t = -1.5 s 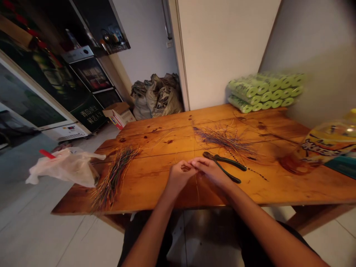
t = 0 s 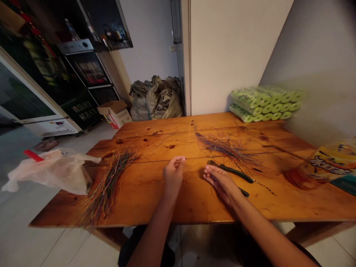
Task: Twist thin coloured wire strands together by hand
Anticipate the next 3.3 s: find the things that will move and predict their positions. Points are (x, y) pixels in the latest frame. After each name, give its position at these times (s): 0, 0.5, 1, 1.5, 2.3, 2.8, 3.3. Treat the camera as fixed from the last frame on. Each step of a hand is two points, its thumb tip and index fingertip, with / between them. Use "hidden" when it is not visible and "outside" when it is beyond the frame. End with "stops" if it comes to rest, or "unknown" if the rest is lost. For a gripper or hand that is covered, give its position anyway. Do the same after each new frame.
left hand: (184, 157)/(186, 157) (208, 174)/(208, 175) (209, 175)/(209, 177) (207, 174)/(207, 176) (211, 176)/(213, 175) (207, 173)/(210, 176) (157, 158)/(161, 157)

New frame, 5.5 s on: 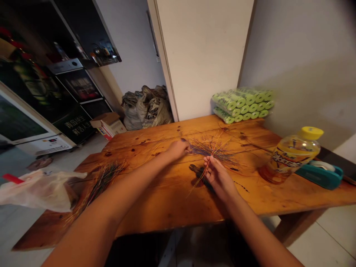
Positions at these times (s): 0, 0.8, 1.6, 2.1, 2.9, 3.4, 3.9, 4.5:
small bunch of thin coloured wire strands: (207, 163) (191, 169) (181, 175) (175, 183) (133, 167) (140, 169) (153, 177) (154, 169)
pliers with dark green handles: (200, 175) (200, 175) (200, 175) (200, 175) (200, 175) (202, 173) (210, 170) (218, 167)
right hand: (210, 157)/(209, 158) (193, 165)/(191, 166) (181, 178)/(181, 180) (176, 186)/(175, 189) (208, 165)/(206, 164) (206, 179)/(208, 164) unknown

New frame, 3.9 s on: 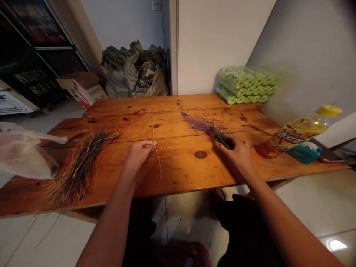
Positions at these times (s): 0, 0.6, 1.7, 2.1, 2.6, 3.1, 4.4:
small bunch of thin coloured wire strands: (155, 147) (159, 137) (192, 156) (188, 160) (179, 164) (175, 167) (181, 155)
pliers with dark green handles: (217, 144) (223, 142) (224, 146) stops
left hand: (158, 145)/(159, 145) (163, 139)/(163, 137) (193, 157)/(194, 159) (180, 146)/(180, 145) (160, 139)/(159, 136) (155, 138)/(155, 136) (185, 153)/(188, 155)

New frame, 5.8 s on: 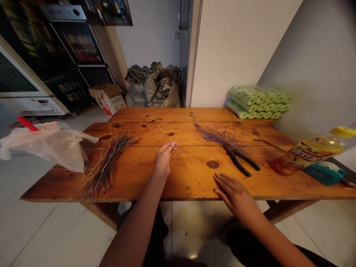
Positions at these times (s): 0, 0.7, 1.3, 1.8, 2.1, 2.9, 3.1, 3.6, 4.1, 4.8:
small bunch of thin coloured wire strands: (173, 144) (175, 145) (190, 153) (200, 155) (201, 158) (203, 157) (203, 158) (201, 156) (201, 156) (198, 155)
left hand: (175, 142)/(176, 143) (177, 143)/(179, 144) (190, 149)/(191, 151) (203, 157)/(202, 151) (204, 160)/(204, 153) (203, 159)/(206, 154) (204, 158)/(206, 154) (203, 157)/(205, 154) (202, 157)/(204, 154) (200, 156)/(199, 149)
right hand: (217, 191)/(214, 178) (218, 203)/(203, 196) (221, 162)/(220, 162) (205, 156)/(204, 157) (204, 156)/(201, 157) (205, 159)/(203, 160) (204, 158)/(203, 160) (204, 157)/(204, 156) (204, 155)/(203, 155) (202, 155)/(203, 156)

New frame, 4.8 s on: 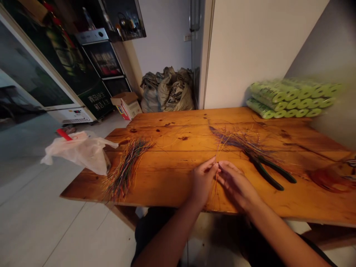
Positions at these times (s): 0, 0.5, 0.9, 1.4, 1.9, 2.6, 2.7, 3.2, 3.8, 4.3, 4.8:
small bunch of thin coloured wire strands: (216, 163) (217, 164) (218, 165) (221, 171) (222, 171) (218, 164) (218, 165) (219, 166) (216, 168) (221, 166) (217, 163)
left hand: (218, 164)/(216, 156) (220, 164)/(208, 151) (221, 166)/(214, 153) (219, 173)/(221, 164) (220, 171)/(216, 168) (216, 164)/(215, 164) (215, 164)/(216, 164) (215, 165)/(216, 165) (215, 166)/(215, 172) (218, 167)/(217, 165) (213, 161)/(216, 161)
right hand: (220, 164)/(221, 164) (220, 162)/(222, 164) (219, 163)/(222, 165) (222, 169)/(224, 171) (221, 168)/(223, 171) (219, 166)/(217, 166) (218, 166)/(217, 166) (220, 168)/(219, 168) (219, 169)/(217, 170) (222, 167)/(221, 169) (221, 165)/(220, 167)

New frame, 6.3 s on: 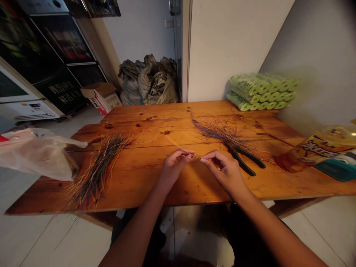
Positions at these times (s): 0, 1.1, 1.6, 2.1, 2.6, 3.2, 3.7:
small bunch of thin coloured wire strands: (192, 156) (199, 161) (199, 160) (197, 158) (200, 160) (199, 161) (196, 157)
left hand: (191, 155)/(195, 155) (197, 160)/(200, 162) (196, 159)/(199, 161) (195, 158)/(197, 160) (196, 159)/(198, 160) (197, 158)/(199, 160) (191, 156)/(193, 158)
right hand: (203, 160)/(202, 161) (198, 165)/(201, 164) (200, 162)/(199, 159) (201, 160)/(202, 153) (206, 153)/(203, 153) (199, 160)/(200, 161) (200, 161)/(198, 158)

